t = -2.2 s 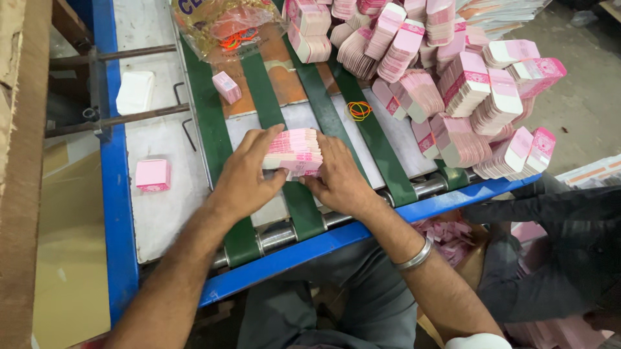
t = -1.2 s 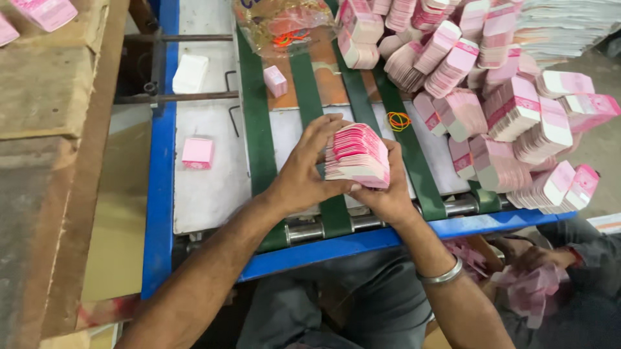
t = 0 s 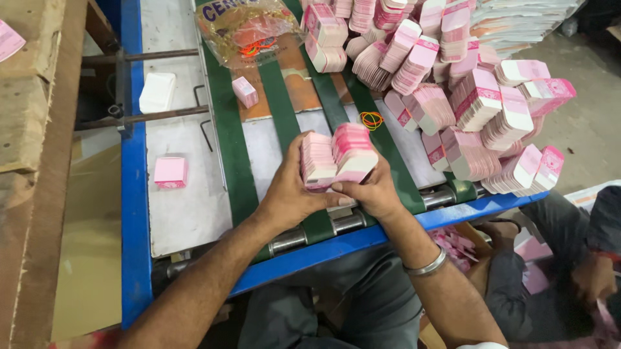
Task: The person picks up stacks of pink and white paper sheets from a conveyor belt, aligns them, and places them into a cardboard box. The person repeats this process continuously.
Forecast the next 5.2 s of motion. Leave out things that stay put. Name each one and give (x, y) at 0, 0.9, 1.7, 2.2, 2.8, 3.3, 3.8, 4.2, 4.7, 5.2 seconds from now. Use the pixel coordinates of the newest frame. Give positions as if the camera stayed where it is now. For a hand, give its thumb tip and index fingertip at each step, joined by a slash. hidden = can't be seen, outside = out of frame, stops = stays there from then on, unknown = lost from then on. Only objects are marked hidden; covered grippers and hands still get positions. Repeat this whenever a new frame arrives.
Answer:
stack of pink and white flat paper cartons: (337, 160) (318, 168) (317, 170) (316, 169) (322, 165) (327, 173) (331, 155) (317, 168) stops
left hand: (346, 200)/(317, 134) (308, 192)/(309, 149) (306, 194)/(296, 159) (306, 197)/(296, 159) (297, 167)/(306, 152) (304, 174)/(314, 166) (304, 173)/(323, 159) (310, 201)/(296, 141) (315, 197)/(306, 158) (322, 198)/(304, 166)
right hand: (338, 185)/(343, 149) (316, 192)/(323, 158) (319, 193)/(326, 159) (318, 194)/(326, 158) (369, 149)/(339, 126) (345, 155)/(326, 162) (339, 154)/(338, 133) (330, 183)/(329, 154) (329, 190)/(330, 146) (312, 200)/(336, 120)

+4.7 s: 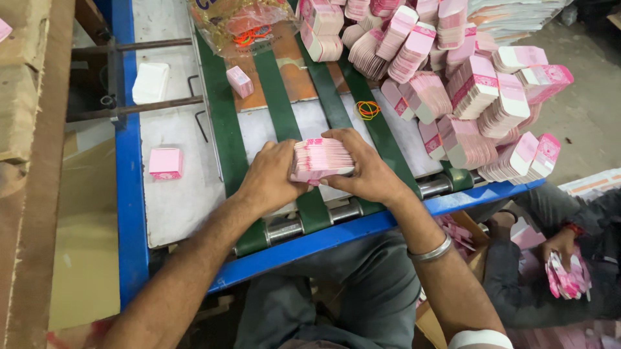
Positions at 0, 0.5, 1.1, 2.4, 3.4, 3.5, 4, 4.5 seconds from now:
stack of pink and white flat paper cartons: (320, 160) (317, 161) (333, 169) stops
right hand: (324, 183)/(325, 138) (307, 192)/(331, 111) (335, 209)/(342, 189) (327, 213)/(332, 203) (326, 214)/(330, 201) (327, 213)/(330, 201) (325, 211)/(332, 190) (326, 211)/(332, 195)

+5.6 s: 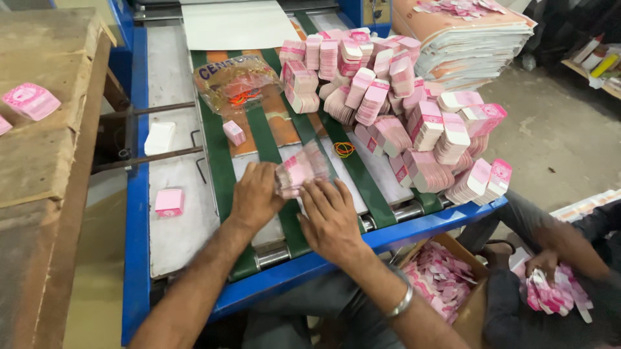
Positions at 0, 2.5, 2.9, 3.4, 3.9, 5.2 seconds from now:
stack of pink and white flat paper cartons: (302, 172) (288, 145) (290, 152) (294, 149) stops
left hand: (285, 193)/(277, 169) (270, 170)/(263, 150) (275, 170)/(269, 150) (277, 168)/(272, 146) stops
right hand: (301, 216)/(302, 187) (291, 196)/(291, 168) (291, 193)/(287, 167) (297, 188)/(295, 159) stops

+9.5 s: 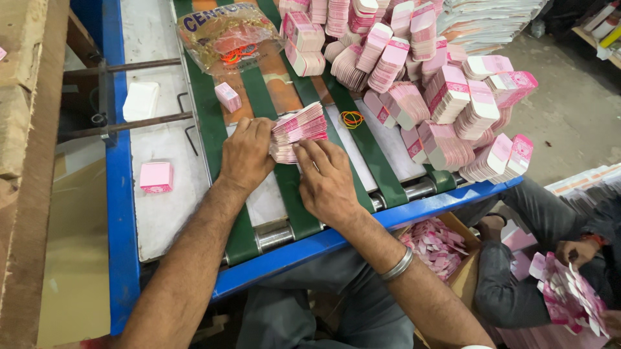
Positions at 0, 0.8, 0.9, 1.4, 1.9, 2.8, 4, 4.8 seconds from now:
right hand: (308, 177)/(296, 145) (310, 181)/(300, 146) (309, 182)/(299, 146) (313, 179)/(303, 139) (313, 178)/(301, 140) (312, 176)/(299, 138) (316, 172)/(303, 134) (313, 172)/(305, 137)

